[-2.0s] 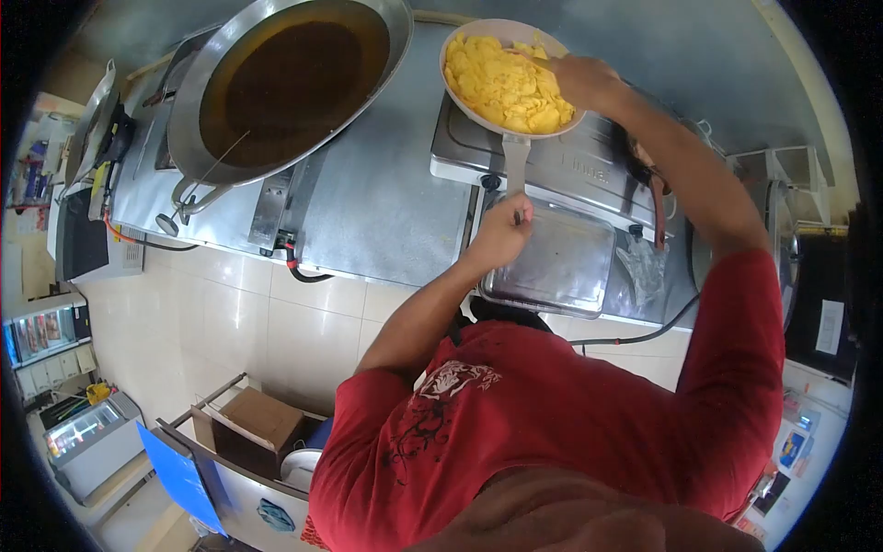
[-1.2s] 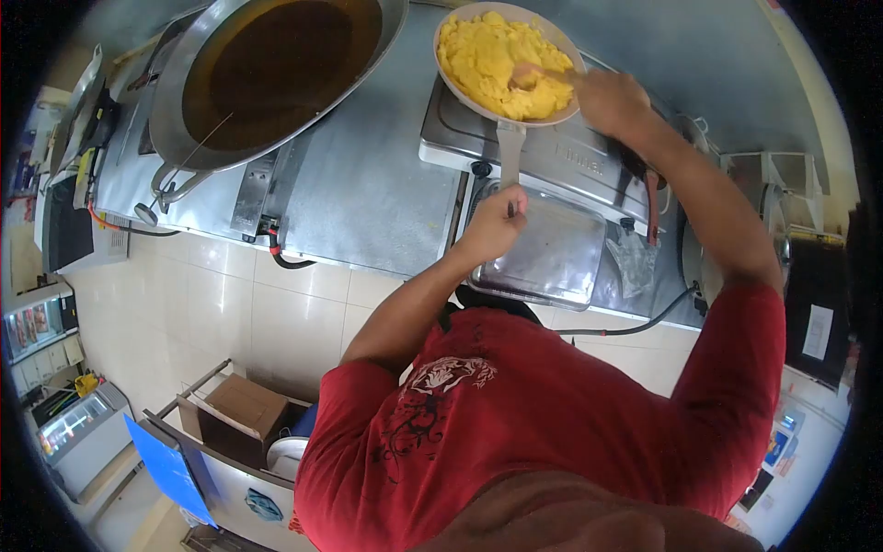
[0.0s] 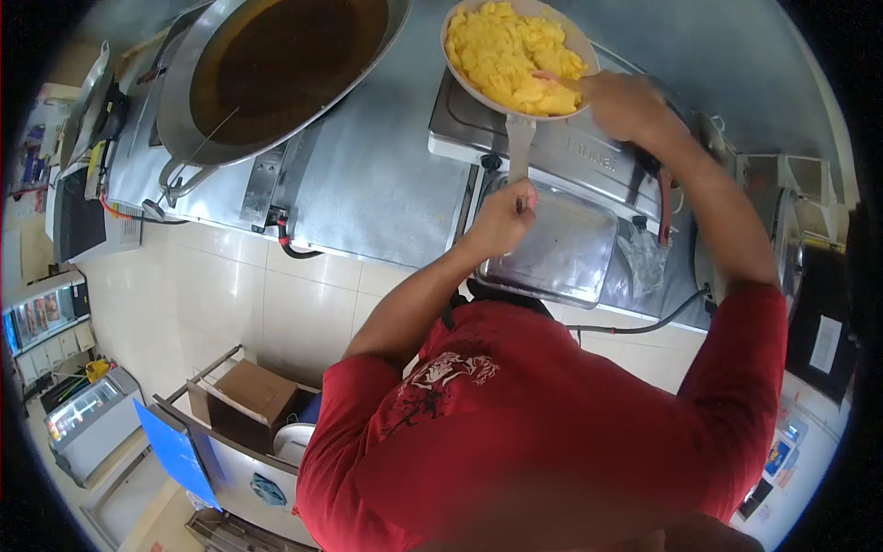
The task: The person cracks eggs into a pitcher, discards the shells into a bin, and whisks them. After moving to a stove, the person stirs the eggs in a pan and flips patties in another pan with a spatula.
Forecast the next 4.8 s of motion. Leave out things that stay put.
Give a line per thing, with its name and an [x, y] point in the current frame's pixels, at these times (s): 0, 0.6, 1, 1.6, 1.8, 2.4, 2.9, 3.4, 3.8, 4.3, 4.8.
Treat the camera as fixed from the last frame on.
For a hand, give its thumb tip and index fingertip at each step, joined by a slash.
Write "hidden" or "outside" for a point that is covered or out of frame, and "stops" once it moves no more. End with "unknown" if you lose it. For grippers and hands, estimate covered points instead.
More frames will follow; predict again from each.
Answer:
pink spatula with wooden handle: [566, 83] [563, 52] [543, 34] [502, 44] [534, 65] [545, 34] [544, 67] [541, 49] [557, 42] [587, 70] [583, 63]
right hand: [596, 91]/[580, 77] [608, 65]/[599, 60] [577, 50]/[576, 49] [545, 67]/[523, 55] [568, 81]/[526, 65] [574, 51]/[549, 37] [574, 74]/[552, 58] [582, 67]/[576, 58] [597, 55]/[567, 46] [612, 89]/[607, 77] [612, 80]/[611, 76]

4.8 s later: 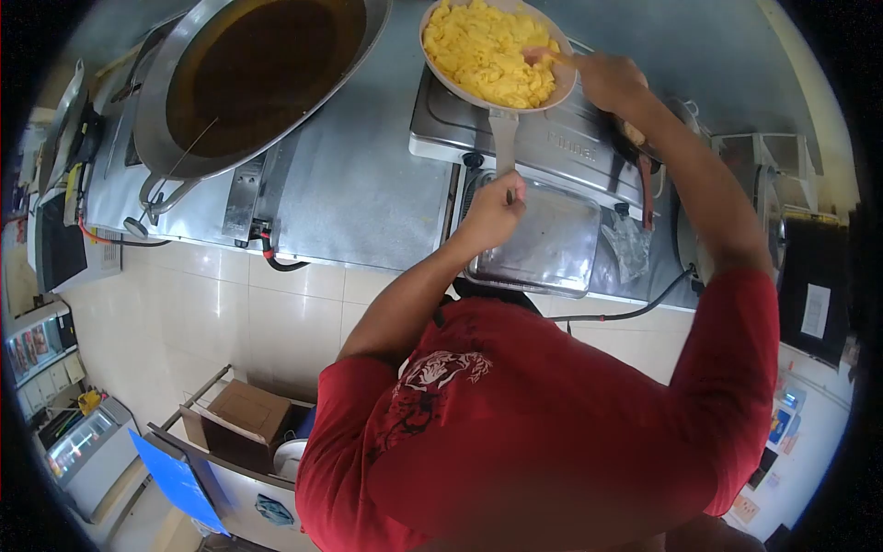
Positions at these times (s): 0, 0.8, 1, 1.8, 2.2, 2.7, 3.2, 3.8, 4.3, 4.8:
pink spatula with wooden handle: [563, 58] [570, 55] [540, 80] [536, 44] [520, 68] [504, 67] [546, 34] [522, 62] [554, 108] [554, 108]
gray slotted spatula: [668, 157] [668, 157] [668, 157] [668, 157] [668, 157] [668, 157] [668, 157] [680, 160] [687, 161] [681, 155]
left hand: [520, 205]/[519, 198] [517, 203]/[517, 197] [519, 205]/[518, 198] [515, 201]/[515, 197] [515, 200]/[515, 196] [517, 205]/[516, 200] [519, 203]/[515, 197] [520, 204]/[520, 192] [471, 222]/[462, 192] [648, 254]/[651, 241]
right hand: [592, 73]/[591, 69] [617, 72]/[607, 62] [579, 96]/[559, 87] [570, 55]/[570, 56] [556, 89]/[515, 75] [543, 90]/[544, 89] [582, 40]/[564, 28] [535, 88]/[492, 53] [697, 210]/[700, 186] [679, 192]/[686, 178]

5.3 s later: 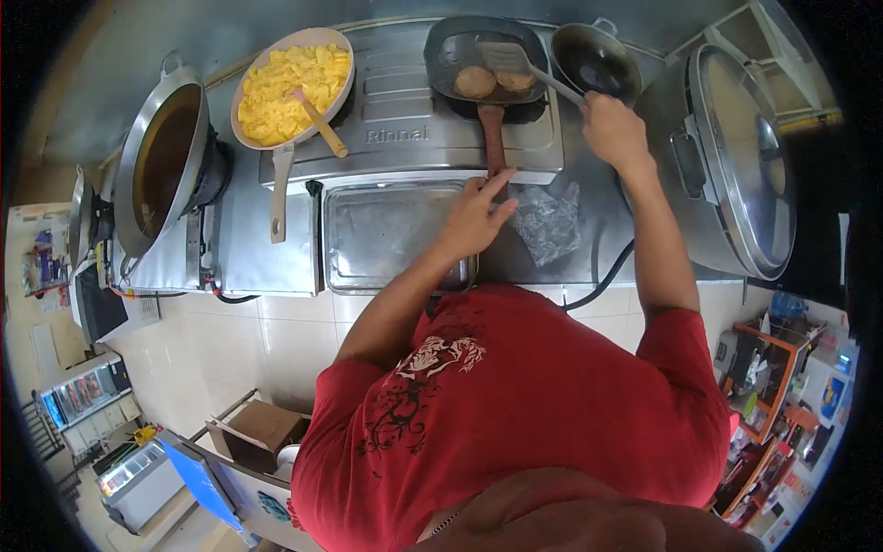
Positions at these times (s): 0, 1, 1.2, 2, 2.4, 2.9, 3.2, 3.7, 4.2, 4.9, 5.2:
gray slotted spatula: [546, 79] [541, 85] [527, 87] [540, 59] [533, 68] [509, 90] [505, 93] [509, 32] [539, 61] [497, 96] [484, 102]
round brown patty: [475, 81] [475, 81] [475, 81] [475, 81] [475, 81] [435, 52] [436, 52] [432, 58] [432, 58] [428, 71] [437, 46]
right hand: [587, 110]/[589, 107] [583, 80]/[583, 81] [574, 84]/[572, 86] [573, 71]/[575, 67] [565, 59]/[568, 60] [549, 107]/[553, 96] [546, 106]/[548, 98] [552, 40]/[545, 31] [581, 67]/[579, 61] [544, 93]/[559, 97] [515, 130]/[530, 136]

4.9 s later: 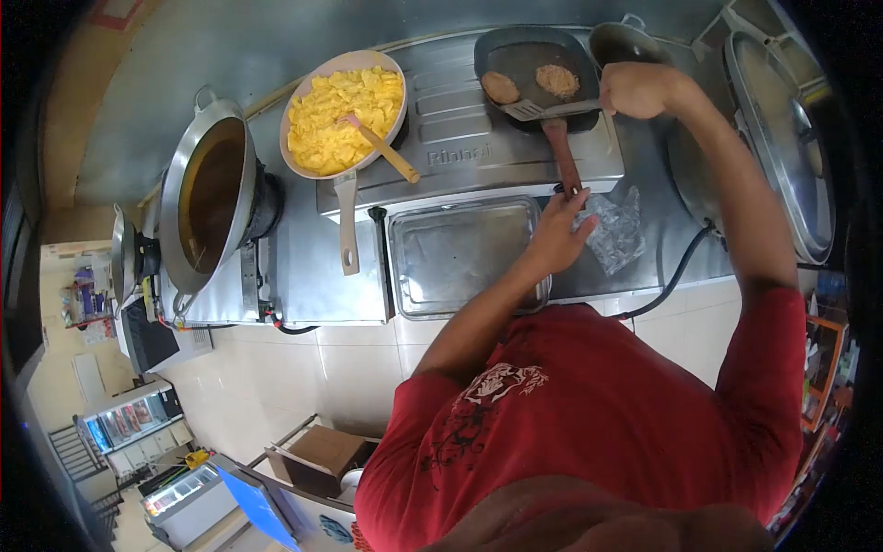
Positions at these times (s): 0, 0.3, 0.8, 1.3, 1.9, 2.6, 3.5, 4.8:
gray slotted spatula: [564, 109] [553, 116] [579, 82] [562, 79] [548, 101] [564, 76] [596, 76] [580, 102]
round brown patty: [499, 88] [500, 61] [500, 61] [500, 61] [492, 76] [495, 86] stops
round brown patty: [557, 80] [557, 80] [557, 80] [557, 80] [557, 80] [557, 80] [557, 80] [510, 95]
left hand: [594, 221]/[584, 190] [594, 223]/[584, 190] [593, 224]/[584, 192] [591, 220]/[584, 191] [590, 223]/[583, 193] [592, 231]/[582, 196] [590, 248]/[578, 204] [592, 248]/[577, 204]
right hand: [608, 102]/[621, 105] [584, 142]/[598, 146] [613, 107]/[616, 99] [592, 90]/[599, 87] [589, 122]/[588, 118] [622, 110]/[618, 119] [640, 109]/[637, 92] [623, 119]/[614, 106]

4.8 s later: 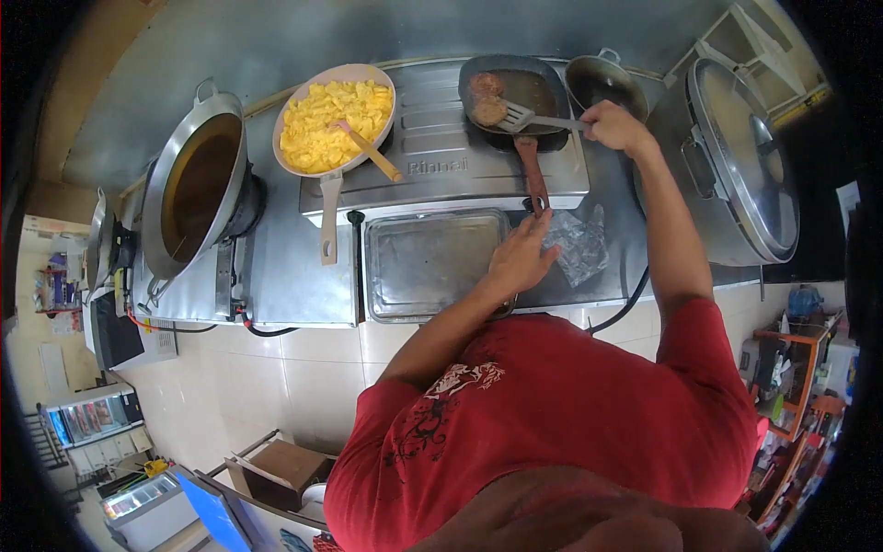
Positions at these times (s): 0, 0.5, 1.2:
gray slotted spatula: [550, 121] [553, 124] [570, 98]
round brown patty: [488, 112] [502, 97] [503, 105]
left hand: [557, 250]/[544, 211] [554, 249]/[544, 210] [555, 273]/[551, 231]
right hand: [588, 136]/[581, 125] [595, 149]/[589, 139] [611, 123]/[601, 105]

